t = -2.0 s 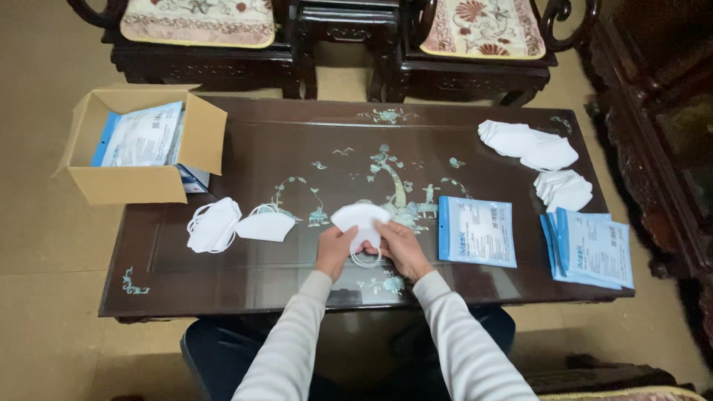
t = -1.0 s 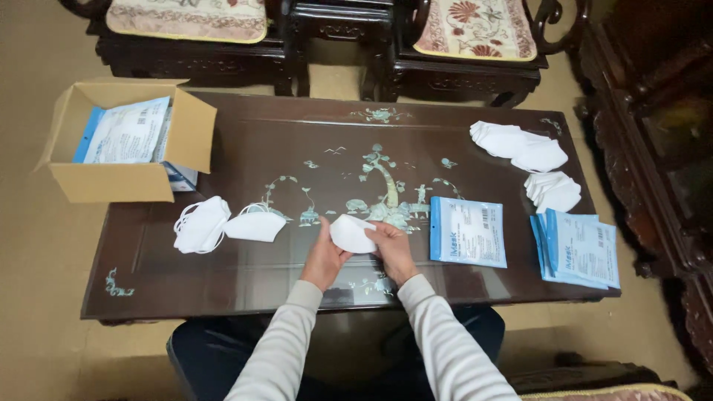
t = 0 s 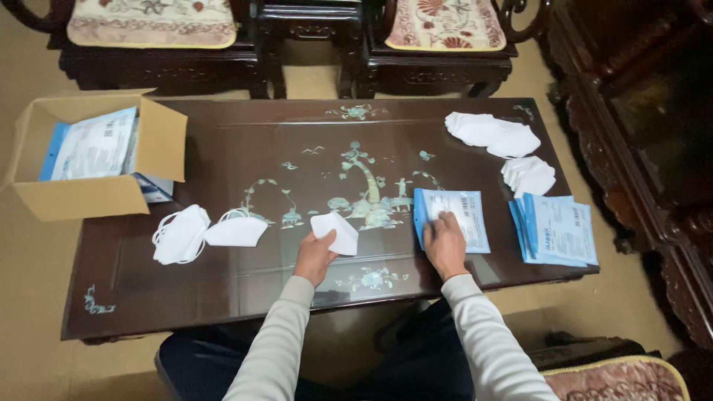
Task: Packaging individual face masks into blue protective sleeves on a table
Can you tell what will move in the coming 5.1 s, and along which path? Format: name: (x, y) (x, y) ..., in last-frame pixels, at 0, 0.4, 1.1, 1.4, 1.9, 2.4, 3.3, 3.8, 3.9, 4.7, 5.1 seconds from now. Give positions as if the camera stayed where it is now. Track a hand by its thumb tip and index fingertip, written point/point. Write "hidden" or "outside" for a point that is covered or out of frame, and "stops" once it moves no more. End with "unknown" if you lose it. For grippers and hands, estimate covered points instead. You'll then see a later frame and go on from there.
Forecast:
white folded face mask: (335, 233) (361, 239) hidden hidden hidden hidden hidden hidden hidden hidden hidden
white folded face mask: (236, 232) (236, 232) (236, 232) (236, 232) (236, 232) (236, 232) (238, 229) (331, 234) (332, 224) (334, 217) (332, 244)
blue and white mask sleeve: (451, 219) (396, 216) (353, 221) (358, 226) (354, 236) (353, 236) (446, 222) stops
left hand: (337, 228)/(330, 226) (360, 235)/(358, 236) unknown
right hand: (425, 225)/(433, 221) (384, 237)/(387, 235) (364, 233)/(374, 212) (362, 234)/(380, 215) (360, 239)/(364, 216) (356, 240)/(358, 219) (441, 220)/(443, 205) (357, 225)/(351, 223) (340, 232)/(338, 232) (340, 235)/(341, 236) (343, 238)/(345, 230)

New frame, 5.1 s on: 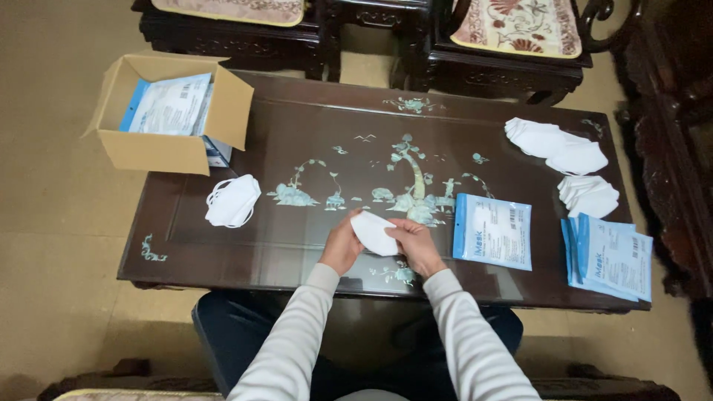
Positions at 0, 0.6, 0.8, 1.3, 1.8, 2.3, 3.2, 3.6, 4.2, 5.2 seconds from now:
white folded face mask: (374, 234) (373, 229) (372, 230) (394, 238) (357, 236) hidden hidden hidden hidden hidden
blue and white mask sleeve: (492, 232) (495, 232) (493, 232) (447, 225) (389, 230) (388, 228) (387, 229) (403, 224) (494, 227) (492, 229)
left hand: (359, 209)/(365, 209) (372, 221)/(369, 220) (372, 222)/(368, 221) (393, 230)/(389, 230) (357, 217)/(360, 224) (390, 224)/(377, 221) (383, 223)/(378, 221) (338, 222)/(334, 218) (314, 213)/(316, 209) (236, 212)/(226, 214)
right hand: (384, 230)/(387, 221) (462, 227)/(483, 219) (462, 231)/(477, 226) (436, 232)/(438, 232) (376, 238)/(383, 230) (392, 230)/(400, 205) (388, 232)/(392, 209) (397, 229)/(409, 207) (491, 228)/(499, 214) (487, 229)/(503, 216)

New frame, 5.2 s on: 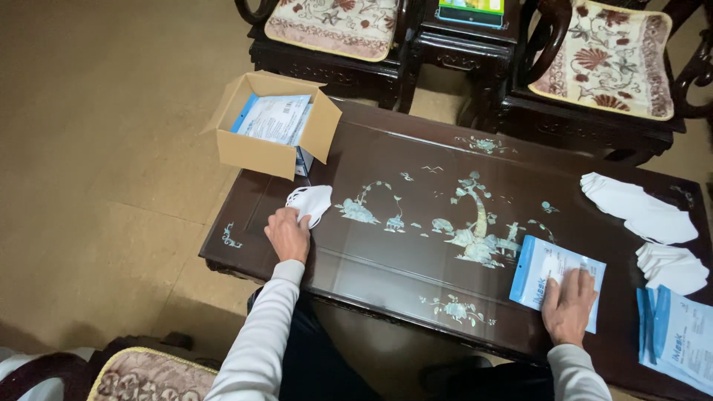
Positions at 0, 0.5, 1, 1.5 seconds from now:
white folded face mask: (312, 202) (429, 241) (433, 236) (431, 245)
left hand: (308, 218)/(300, 218) (418, 244)/(412, 243) (428, 246)/(424, 250) (429, 255)/(425, 254)
right hand: (552, 282)/(571, 273) (453, 243)/(448, 238) (437, 248)/(435, 250) (437, 255)/(433, 257)

